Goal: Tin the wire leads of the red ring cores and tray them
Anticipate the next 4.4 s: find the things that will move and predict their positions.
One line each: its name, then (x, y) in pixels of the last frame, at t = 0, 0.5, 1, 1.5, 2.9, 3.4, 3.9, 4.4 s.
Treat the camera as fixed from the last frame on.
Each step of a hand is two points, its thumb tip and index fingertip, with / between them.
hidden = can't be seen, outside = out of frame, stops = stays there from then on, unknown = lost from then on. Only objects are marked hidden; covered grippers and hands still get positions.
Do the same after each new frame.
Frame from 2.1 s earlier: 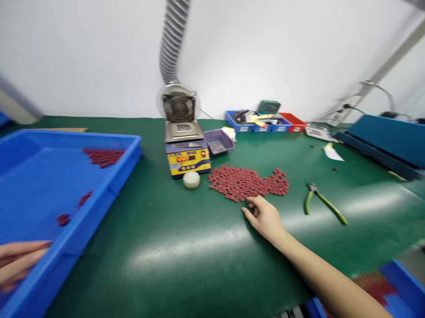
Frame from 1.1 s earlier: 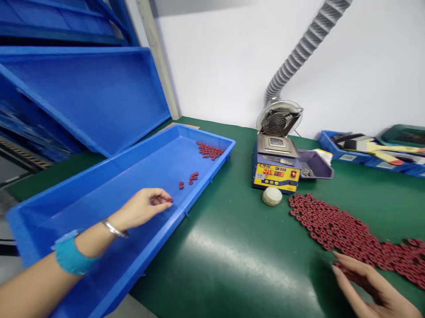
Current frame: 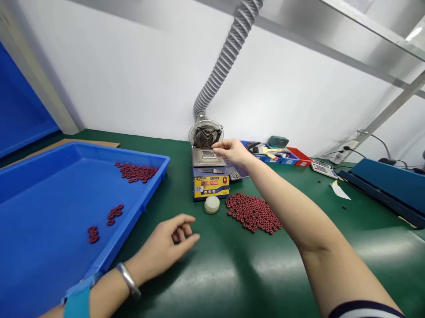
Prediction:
red ring core with wire leads: (213, 148) (193, 215) (192, 218) (196, 216) hidden (205, 147) (213, 153) hidden
left hand: (199, 236)/(197, 227) (187, 218)/(184, 214) (177, 204)/(175, 207) (185, 211)/(183, 219) (195, 220)/(190, 227) (194, 221)/(189, 226) (199, 228)/(194, 229) (198, 227)/(194, 227)
right hand: (212, 152)/(213, 149) (191, 219)/(190, 213) (194, 219)/(195, 215) (200, 216)/(199, 213) (207, 151)/(205, 147) (204, 147)/(204, 151) (213, 154)/(212, 156) (210, 153)/(210, 153)

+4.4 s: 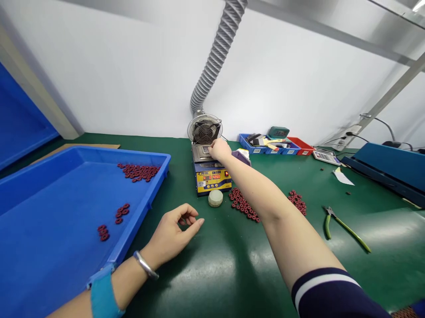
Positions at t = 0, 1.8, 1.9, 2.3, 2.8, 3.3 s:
red ring core with wire leads: hidden (270, 221) (261, 213) (229, 172) (206, 198) (215, 151)
right hand: (210, 148)/(210, 147) (272, 226)/(269, 221) (264, 218)/(262, 211) (226, 175)/(228, 171) (203, 206)/(204, 198) (213, 154)/(212, 152)

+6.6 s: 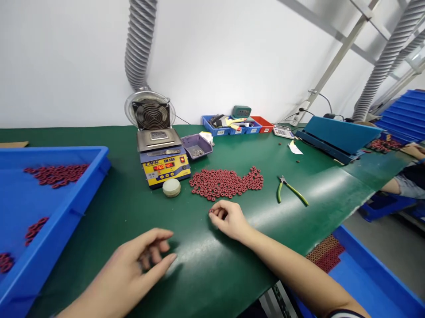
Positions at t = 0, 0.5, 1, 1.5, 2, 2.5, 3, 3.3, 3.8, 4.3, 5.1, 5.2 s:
red ring core with wire leads: (214, 213) (169, 223) (174, 211) (154, 218) (162, 131) hidden hidden hidden (147, 128) (146, 161) (140, 190) (140, 190)
right hand: (211, 214)/(211, 214) (170, 229)/(169, 224) (169, 220)/(176, 212) (153, 218)/(158, 215) (161, 133)/(163, 134) (159, 123)/(157, 122) (159, 126)/(157, 125) (160, 126)/(157, 125) (147, 132)/(147, 131) (144, 166)/(146, 162) (139, 195)/(143, 189) (139, 196)/(142, 190)

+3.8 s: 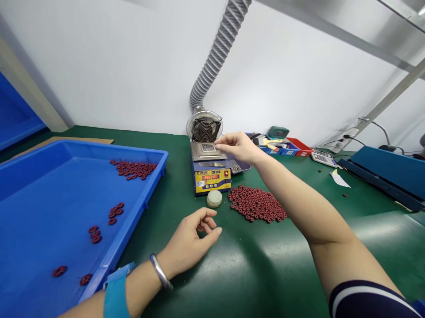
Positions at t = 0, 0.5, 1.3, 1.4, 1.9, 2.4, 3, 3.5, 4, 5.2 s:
red ring core with wire leads: (216, 144) (220, 174) (214, 200) (214, 200) (214, 202) (213, 201) (223, 141) (219, 145) (217, 171) hidden
left hand: (221, 228)/(219, 218) (208, 211)/(208, 202) (213, 215)/(209, 217) (213, 216)/(209, 213) (212, 213)/(208, 214) (215, 218)/(213, 224) (220, 223)/(218, 224) (222, 225)/(219, 227) (221, 222)/(216, 218) unknown
right hand: (215, 147)/(214, 146) (220, 179)/(218, 175) (216, 204)/(213, 199) (216, 205)/(213, 200) (216, 208)/(214, 200) (215, 206)/(214, 200) (224, 144)/(222, 144) (218, 147)/(216, 148) (217, 171)/(217, 171) (271, 275)/(268, 271)

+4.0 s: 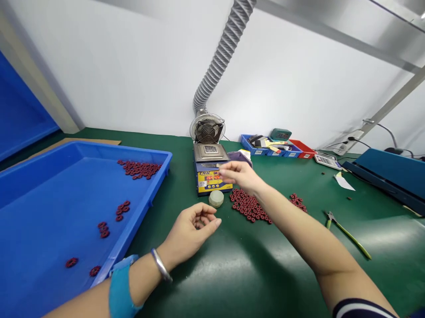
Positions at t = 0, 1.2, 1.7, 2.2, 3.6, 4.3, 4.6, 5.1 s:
red ring core with wire leads: hidden hidden hidden (242, 257) (248, 258) (227, 151) (211, 193) (227, 203)
right hand: (219, 171)/(219, 172) (271, 274)/(268, 270) (258, 227)/(258, 223) (245, 264)/(243, 256) (247, 264)/(246, 258) (225, 158)/(226, 154) (209, 199)/(210, 191) (225, 211)/(226, 203)

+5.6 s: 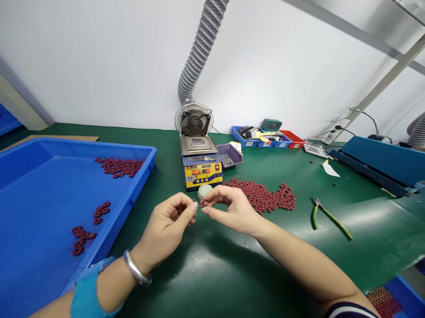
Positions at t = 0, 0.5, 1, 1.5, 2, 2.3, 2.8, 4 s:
red ring core with wire leads: (205, 205) (205, 134) (201, 132) (198, 131) (195, 129) (201, 166) (215, 221) hidden
left hand: (199, 204)/(194, 213) (197, 200)/(194, 209) (205, 208)/(202, 213) (208, 211)/(205, 216) (206, 210)/(203, 213) (207, 211)/(203, 207) (220, 229)/(212, 228) (215, 232)/(210, 228)
right hand: (203, 213)/(204, 203) (204, 135)/(204, 138) (200, 132)/(199, 127) (199, 136)/(197, 130) (196, 132)/(196, 133) (198, 169)/(201, 165) (216, 227)/(216, 223) (206, 142)/(202, 144)

